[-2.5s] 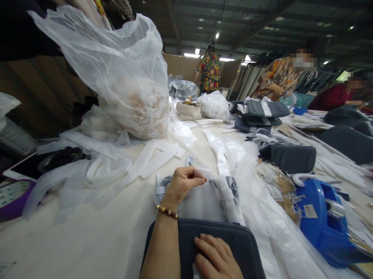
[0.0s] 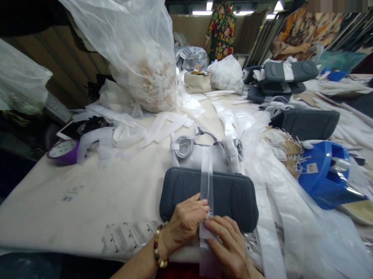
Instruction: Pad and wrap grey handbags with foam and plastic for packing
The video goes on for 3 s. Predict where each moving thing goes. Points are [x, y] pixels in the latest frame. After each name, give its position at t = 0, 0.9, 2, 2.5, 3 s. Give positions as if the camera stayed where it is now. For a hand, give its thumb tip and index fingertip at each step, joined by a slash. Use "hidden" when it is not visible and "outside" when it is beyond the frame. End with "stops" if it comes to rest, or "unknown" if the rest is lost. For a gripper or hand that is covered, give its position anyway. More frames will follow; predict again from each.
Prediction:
translucent white wrapping strip: [206, 205] [207, 213] [206, 217] [206, 221] [208, 200]
left hand: [206, 215]/[212, 218] [206, 215]/[213, 193] [204, 224]/[211, 192] [206, 223]/[211, 193] [205, 216]/[212, 192]
right hand: [213, 239]/[203, 237] [214, 244]/[202, 242] [205, 274]/[191, 267] outside/[195, 268] [218, 235]/[207, 235]

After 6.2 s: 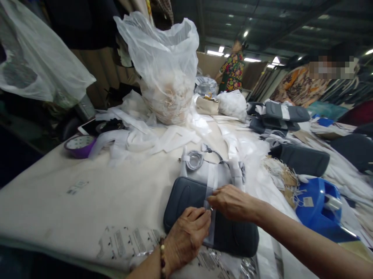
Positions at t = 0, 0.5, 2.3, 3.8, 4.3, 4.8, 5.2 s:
dark grey handbag: [212, 209] [211, 211] [202, 208] [212, 209] [212, 203] [212, 207] [212, 207]
translucent white wrapping strip: [210, 205] [207, 204] [237, 217] [211, 209] [222, 184] stops
coiled grey strap with foam wrap: [193, 160] [193, 160] [193, 160] [193, 160] [193, 160] [201, 158] [200, 161]
left hand: [208, 232]/[213, 222] [207, 232]/[211, 222] [204, 238]/[216, 226] [191, 200]/[190, 195] [189, 168]/[186, 167] [199, 162]/[196, 157] [201, 154]/[198, 154]
right hand: [218, 205]/[215, 210] [211, 202]/[210, 183] [350, 250]/[349, 261] [212, 239]/[205, 234] [210, 201]/[200, 193] [197, 141]/[201, 146] [193, 145]/[195, 148]

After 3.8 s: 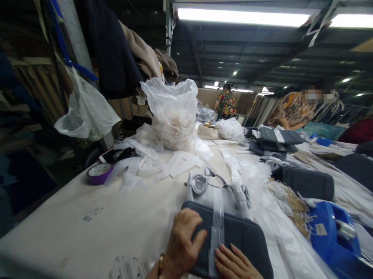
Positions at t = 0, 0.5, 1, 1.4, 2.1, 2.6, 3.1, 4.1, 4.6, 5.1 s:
translucent white wrapping strip: [217, 231] [224, 205] stops
coiled grey strap with foam wrap: [198, 184] [198, 184] [206, 182] [205, 185] [205, 187] [205, 189] [203, 193] stops
coiled grey strap with foam wrap: [241, 198] [241, 198] [241, 198] [241, 198] [241, 198] [241, 198] [241, 198] [241, 198] [241, 195] [233, 194]
left hand: [199, 224]/[198, 220] [195, 192]/[192, 191] [204, 185]/[201, 180] [205, 177]/[203, 178] [202, 180]/[199, 184] [200, 184]/[197, 186] [198, 189]/[194, 193] [228, 191]/[229, 186] [244, 197]/[245, 195] [231, 198]/[237, 193]
right hand: [222, 272]/[215, 265] [217, 226]/[207, 217] [201, 166]/[205, 170] [198, 170]/[199, 172] [195, 170]/[198, 171] [197, 170]/[200, 171] [195, 172]/[198, 172] [235, 172]/[237, 177] [243, 182]/[241, 181] [240, 205]/[234, 186]

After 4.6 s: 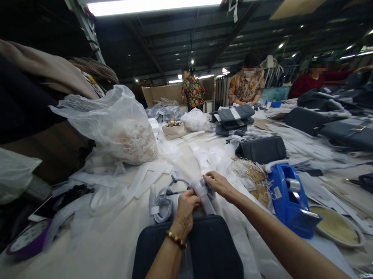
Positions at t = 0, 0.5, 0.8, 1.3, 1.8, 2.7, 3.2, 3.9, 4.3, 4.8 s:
coiled grey strap with foam wrap: [205, 193] [197, 195] [197, 197] [198, 201] [202, 201] [200, 200] [197, 199] [196, 200] [195, 199] [199, 195]
left hand: [201, 199]/[204, 194] [193, 201]/[198, 193] [193, 202]/[199, 196] [185, 198]/[190, 195] [191, 207]/[190, 195] [195, 200]/[199, 198] [188, 199]/[191, 192] [204, 210]/[188, 190] [197, 210]/[190, 194] [201, 192]/[192, 182]
right hand: [201, 180]/[203, 178] [203, 206]/[196, 187] [203, 207]/[194, 190] [208, 204]/[195, 196] [208, 202]/[201, 194] [202, 204]/[197, 191] [195, 190]/[196, 193] [192, 188]/[200, 192] [191, 186]/[198, 190] [194, 187]/[199, 190]

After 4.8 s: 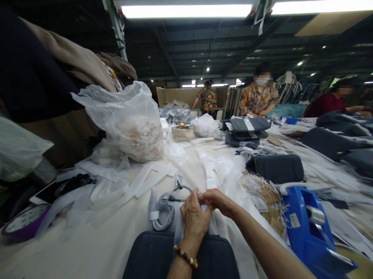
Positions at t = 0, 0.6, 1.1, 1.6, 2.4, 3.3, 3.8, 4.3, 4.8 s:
coiled grey strap with foam wrap: [205, 208] [207, 212] [207, 214] [207, 216] [201, 211] [205, 215] [207, 212] [206, 213] [205, 218]
left hand: [207, 204]/[198, 191] [206, 213]/[208, 203] [208, 220]/[210, 207] [205, 221]/[212, 208] [207, 224]/[211, 223] [208, 222]/[213, 217] [207, 223]/[213, 217] [208, 223]/[211, 212] [211, 219]/[214, 213]
right hand: [200, 198]/[205, 202] [198, 192]/[203, 200] [197, 191]/[200, 201] [195, 191]/[198, 198] [195, 187]/[197, 189] [254, 198]/[257, 199] [254, 187]/[256, 189] [275, 171]/[273, 175] [293, 170]/[297, 175]

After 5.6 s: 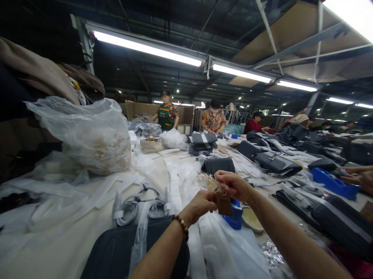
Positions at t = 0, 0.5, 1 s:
brown hang tag with white label: [223, 203] [216, 204] [199, 215]
left hand: [216, 210]/[225, 205] [202, 203]/[201, 205] [186, 206]/[183, 208]
right hand: [217, 178]/[218, 180] [218, 187]/[220, 190] [206, 204]/[205, 199]

